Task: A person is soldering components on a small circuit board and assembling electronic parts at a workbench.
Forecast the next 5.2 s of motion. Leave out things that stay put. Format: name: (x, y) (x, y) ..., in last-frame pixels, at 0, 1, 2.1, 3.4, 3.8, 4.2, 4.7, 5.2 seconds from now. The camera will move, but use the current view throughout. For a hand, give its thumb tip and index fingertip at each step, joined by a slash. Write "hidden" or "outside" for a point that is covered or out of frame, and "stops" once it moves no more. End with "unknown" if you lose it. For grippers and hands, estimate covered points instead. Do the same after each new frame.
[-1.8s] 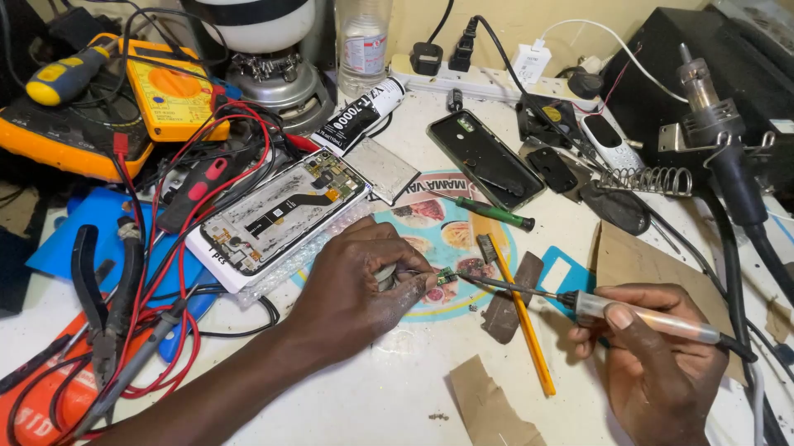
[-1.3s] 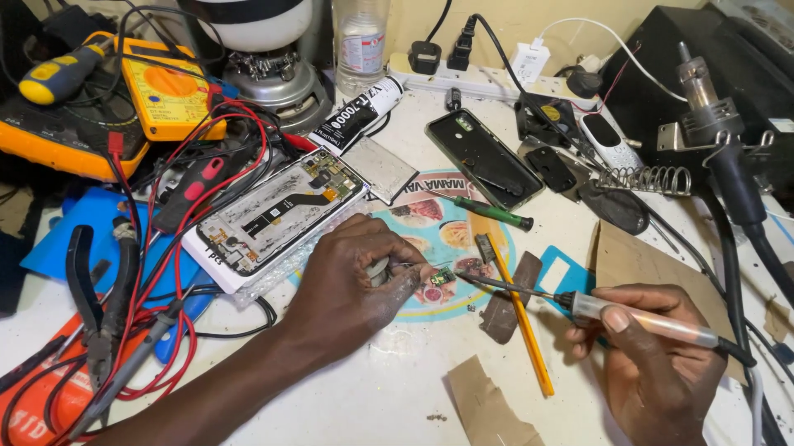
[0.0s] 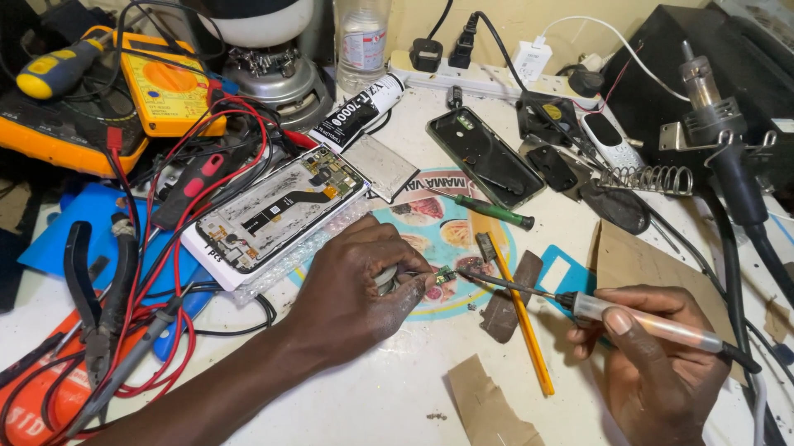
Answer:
soldering iron with translucent handle: (597, 308) (598, 310) (685, 341) (665, 282) (660, 281) (659, 283) stops
small green circuit board: (443, 275) (441, 276) (495, 250) (594, 341) (588, 343) (586, 344) (592, 349) (591, 349)
white spool of solder wire: (385, 275) (375, 261) hidden (389, 255) stops
left hand: (423, 282)/(435, 279) (402, 252)/(412, 246) (486, 267)/(478, 273) (580, 357)/(554, 336) (567, 354)/(532, 335) (566, 353)/(531, 339) (577, 366)/(540, 343) (576, 362)/(542, 342)
right hand: (613, 317)/(607, 302) (617, 321)/(616, 307) (680, 372)/(673, 329) (616, 355)/(691, 291) (619, 360)/(687, 291) (618, 365)/(689, 295) (620, 366)/(691, 296) (624, 368)/(689, 296)

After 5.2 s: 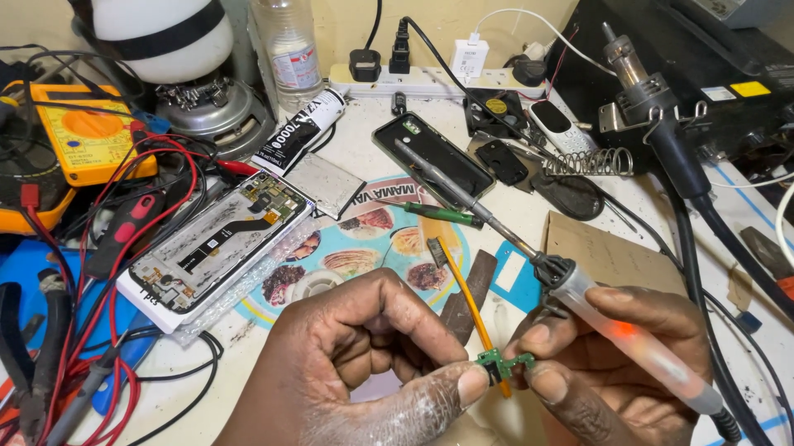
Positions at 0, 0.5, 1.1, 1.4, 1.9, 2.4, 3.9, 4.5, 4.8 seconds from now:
soldering iron with translucent handle: (573, 289) (573, 289) (572, 289) (574, 288) (595, 281) (607, 185) (594, 228) (579, 227) (579, 219)
small green circuit board: (505, 364) (506, 364) (507, 366) (511, 365) (442, 298) hidden hidden hidden hidden
blue plastic hinged box: (52, 297) (52, 297) (52, 297) (52, 297) (52, 297) (52, 297) (52, 297) (83, 315) (65, 329)
left hand: (479, 383)/(448, 365) (481, 382)/(447, 362) (485, 390)/(452, 365) (488, 386)/(456, 366) (433, 311)/(441, 282) (374, 312)/(400, 288) (47, 317)/(29, 281) outside/(53, 250) outside/(51, 274)
right hand: (548, 377)/(605, 295) (551, 381)/(603, 293) (550, 380)/(605, 297) (549, 377)/(607, 295) (614, 310)/(590, 256) (625, 176)/(592, 173) (593, 211)/(563, 193) (584, 209)/(553, 195) (591, 203)/(558, 195)

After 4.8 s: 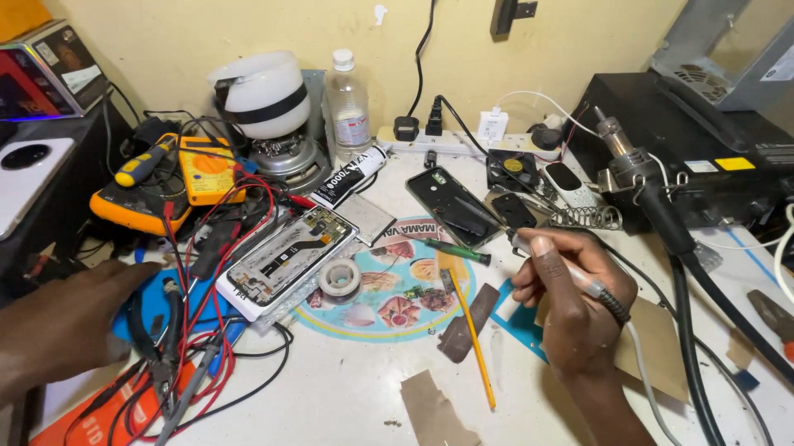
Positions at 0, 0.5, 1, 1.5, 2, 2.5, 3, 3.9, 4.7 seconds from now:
soldering iron with translucent handle: (536, 251) (530, 248) (524, 234) (486, 205) (466, 224) (470, 238) (477, 234) (539, 226) outside
blue plastic hinged box: (161, 307) (163, 308) (165, 311) (442, 242) (444, 252) (435, 255) (438, 260) (459, 281) (450, 279)
right hand: (541, 239)/(524, 233) (534, 239)/(518, 231) (523, 237)/(516, 218) (465, 261)/(471, 189) (460, 269)/(459, 212) (459, 268)/(458, 230) (461, 261)/(464, 228) (514, 234)/(533, 212) outside

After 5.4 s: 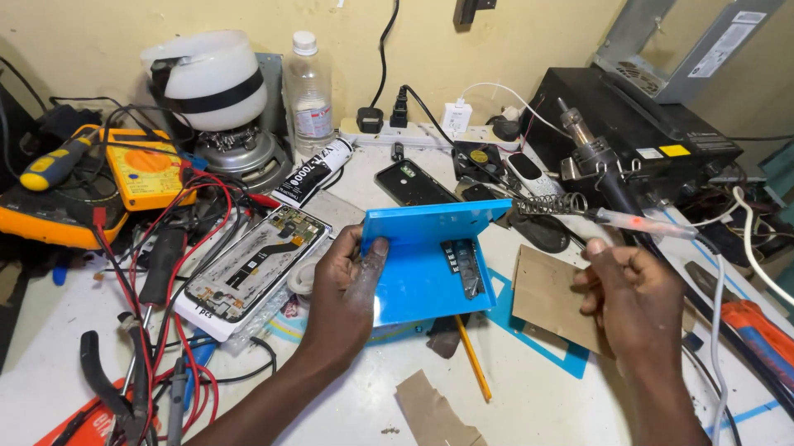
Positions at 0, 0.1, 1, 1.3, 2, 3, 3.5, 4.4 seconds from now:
blue plastic hinged box: (428, 263) (429, 264) (428, 257) (429, 277) (421, 251) (441, 270) (442, 271) (440, 292)
long black strip of components: (469, 269) (469, 269) (524, 238) (523, 241) (429, 304) stops
tiny metal connector: hidden hidden hidden hidden hidden (467, 281) (503, 273) (554, 259)
left hand: (381, 242)/(392, 244) (382, 242)/(394, 245) (382, 242)/(392, 238) (389, 262)/(395, 238) (382, 241)/(401, 238) (396, 253)/(415, 241) (398, 252)/(415, 239) (404, 267)/(408, 245)
right hand: (594, 246)/(587, 263) (567, 261)/(566, 271) (537, 257)/(532, 254) (529, 262)/(527, 260) (482, 282)/(468, 258) (480, 284)/(472, 278) (516, 275)/(509, 280) (572, 263)/(560, 274)

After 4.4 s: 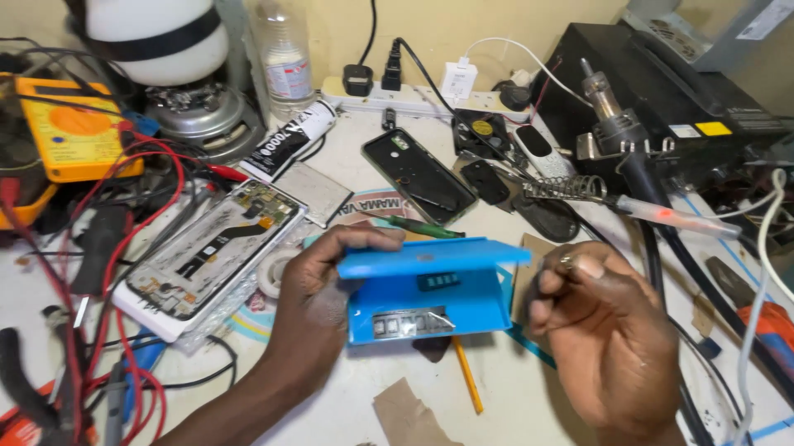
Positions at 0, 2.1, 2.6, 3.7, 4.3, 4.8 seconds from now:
soldering iron with translucent handle: (630, 206) (699, 234) (664, 354) (630, 343) (624, 348) (546, 362)
blue plastic hinged box: (428, 287) outside stops
yellow utility knife: (466, 372) (466, 372) (466, 372) (442, 325) (458, 298) (442, 281)
left hand: (381, 267)/(388, 239) outside (437, 359)/(443, 349) (417, 306)/(444, 291) (441, 294)/(454, 290) (366, 318)/(431, 249)
right hand: (588, 269)/(572, 281) (756, 256)/(730, 221) (707, 330)/(692, 357) (633, 334)/(632, 312) (625, 338)/(621, 319) (534, 364)/(538, 338)

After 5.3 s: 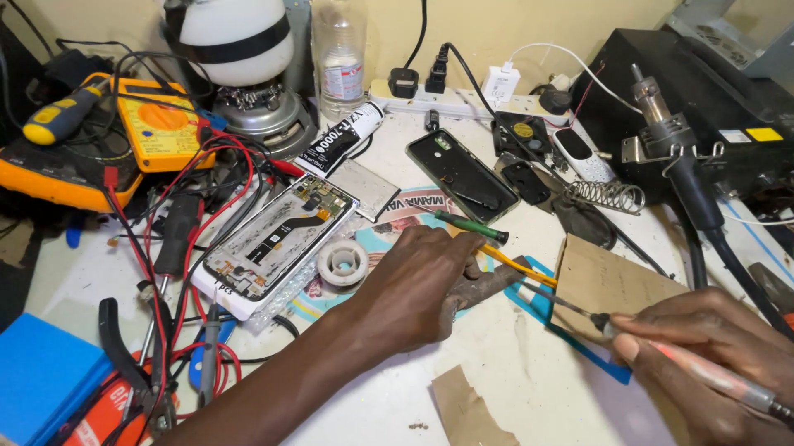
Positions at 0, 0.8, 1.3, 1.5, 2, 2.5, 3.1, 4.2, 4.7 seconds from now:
soldering iron with translucent handle: (630, 336) (578, 254) (520, 248) (519, 246) (513, 240) (503, 241) (470, 243) (530, 231) (529, 235)
left hand: (440, 295)/(484, 248) (397, 273)/(405, 231) (390, 282)/(420, 262) (428, 297)/(429, 295) (428, 317)/(424, 311) (432, 303)/(425, 303) (440, 301)/(441, 303) (464, 294)/(453, 300) (474, 301)/(463, 309)
right hand: (620, 347)/(614, 321) (575, 258)/(580, 230) (488, 297)/(490, 257) (502, 284)/(490, 258) (481, 294)/(483, 255) (479, 278)/(479, 251) (472, 283)/(447, 255) (493, 285)/(522, 237) (488, 280)/(514, 244)

